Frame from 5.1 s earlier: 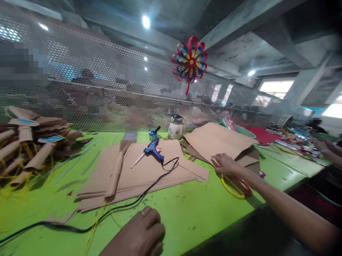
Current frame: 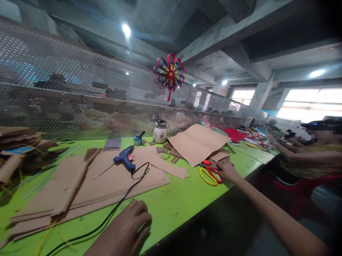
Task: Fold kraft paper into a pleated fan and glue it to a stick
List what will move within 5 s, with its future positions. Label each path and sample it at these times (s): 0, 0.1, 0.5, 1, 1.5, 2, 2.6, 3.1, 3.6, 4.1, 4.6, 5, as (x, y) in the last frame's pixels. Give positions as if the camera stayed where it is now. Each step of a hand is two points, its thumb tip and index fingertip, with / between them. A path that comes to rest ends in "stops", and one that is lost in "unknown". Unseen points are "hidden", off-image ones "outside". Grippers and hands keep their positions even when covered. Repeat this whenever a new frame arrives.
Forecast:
brown kraft paper sheet: (218, 156) (218, 156) (216, 152) (218, 146) (256, 137) (197, 177) (147, 204) (145, 212) (158, 215) (159, 214) (156, 200) (156, 198)
left hand: (150, 226)/(149, 232) (149, 226)/(149, 232) (149, 225)/(150, 229) (149, 226)/(149, 233) (154, 224)/(154, 226) (144, 193)/(150, 193) (102, 208)/(99, 197) (98, 212)/(90, 190) outside/(144, 249) outside/(123, 251) (103, 240)/(96, 247) (101, 222)/(95, 231)
right hand: (219, 169)/(216, 165) (219, 169)/(216, 164) (217, 160)/(215, 161) (236, 135)/(235, 139) (295, 144)/(294, 141) (259, 163)/(259, 158) (206, 202)/(200, 201) (201, 211)/(191, 206) (208, 214)/(197, 213) (212, 206)/(201, 202) (202, 188)/(206, 194) (195, 183)/(200, 190)

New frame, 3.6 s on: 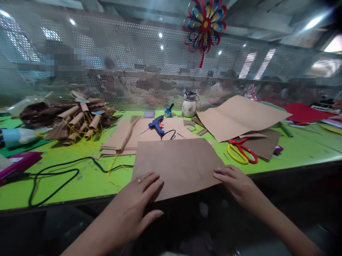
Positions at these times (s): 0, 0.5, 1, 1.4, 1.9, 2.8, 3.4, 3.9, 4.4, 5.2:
brown kraft paper sheet: (176, 166) (177, 167) (176, 157) (177, 156) (177, 157) (177, 158) (176, 162) (175, 157) (177, 159) (181, 165)
left hand: (157, 208)/(163, 182) (136, 194)/(151, 179) (139, 168)/(136, 171) (139, 159)/(137, 164) (139, 163)/(135, 167) (138, 164)/(135, 170) unknown
right hand: (225, 181)/(213, 177) (232, 177)/(220, 171) (224, 159)/(228, 166) (217, 154)/(222, 161) (216, 157)/(220, 161) (216, 158)/(220, 161) (217, 157)/(221, 161) (219, 154)/(221, 160) (220, 156)/(222, 160) (227, 153)/(226, 150)

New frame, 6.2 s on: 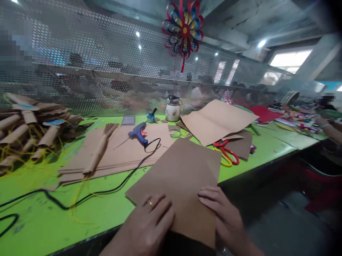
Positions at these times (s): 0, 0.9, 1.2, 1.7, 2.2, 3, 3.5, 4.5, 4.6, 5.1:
brown kraft paper sheet: (182, 185) (168, 179) (176, 179) (172, 175) (173, 174) (172, 176) (172, 176) (169, 176) (168, 176) (172, 177)
left hand: (165, 224)/(177, 214) (139, 224)/(147, 223) (149, 196)/(152, 189) (148, 185)/(144, 189) (147, 186)/(143, 167) (140, 191)/(137, 170) (141, 191)/(137, 174) (180, 219)/(183, 193) (181, 224)/(184, 194) (179, 221)/(184, 194)
right hand: (210, 208)/(199, 203) (208, 199)/(201, 195) (211, 195)/(206, 191) (200, 176)/(203, 177) (202, 177)/(204, 168) (202, 184)/(201, 174) (202, 185)/(199, 176) (201, 187)/(196, 185) (202, 187)/(197, 186) (185, 148)/(185, 140)

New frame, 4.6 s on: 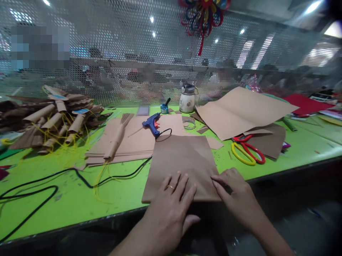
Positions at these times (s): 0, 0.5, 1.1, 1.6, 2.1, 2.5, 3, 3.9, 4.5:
brown kraft paper sheet: (182, 168) (185, 169) (188, 174) (176, 145) (181, 150) (182, 150) (178, 149) stops
left hand: (194, 217)/(198, 189) (192, 213)/(198, 188) (196, 226)/(197, 193) (198, 194)/(188, 166) (197, 198)/(194, 171) (196, 203)/(194, 170) (194, 200)/(195, 169) (193, 198)/(195, 170) (197, 201)/(194, 171)
right hand: (218, 184)/(213, 182) (200, 140)/(200, 132) (216, 162)/(205, 153) (193, 121)/(193, 119) (195, 127)/(196, 127) (204, 129)/(202, 125) (203, 195)/(194, 174) (201, 196)/(192, 177) (200, 195)/(191, 179)

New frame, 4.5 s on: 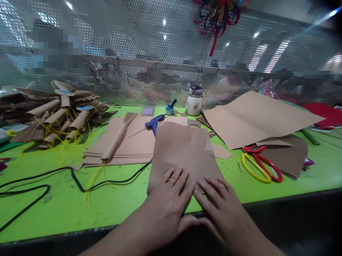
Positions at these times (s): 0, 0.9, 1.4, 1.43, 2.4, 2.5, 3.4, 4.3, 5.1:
brown kraft paper sheet: (182, 158) (182, 159) (183, 160) (183, 160) (182, 159) (183, 160) (183, 162) (181, 164) (183, 166)
left hand: (200, 223)/(197, 184) (189, 225)/(193, 194) (190, 223)/(193, 194) (190, 222)/(193, 194) (184, 217)/(189, 194) (180, 219)/(183, 195) (154, 222)/(154, 199) (195, 226)/(194, 197) (192, 217)/(192, 195)
right hand: (203, 212)/(193, 192) (204, 212)/(193, 195) (205, 212)/(193, 195) (205, 211)/(193, 195) (222, 214)/(213, 191) (225, 215)/(218, 191) (230, 214)/(226, 191) (204, 233)/(199, 199) (234, 220)/(231, 197)

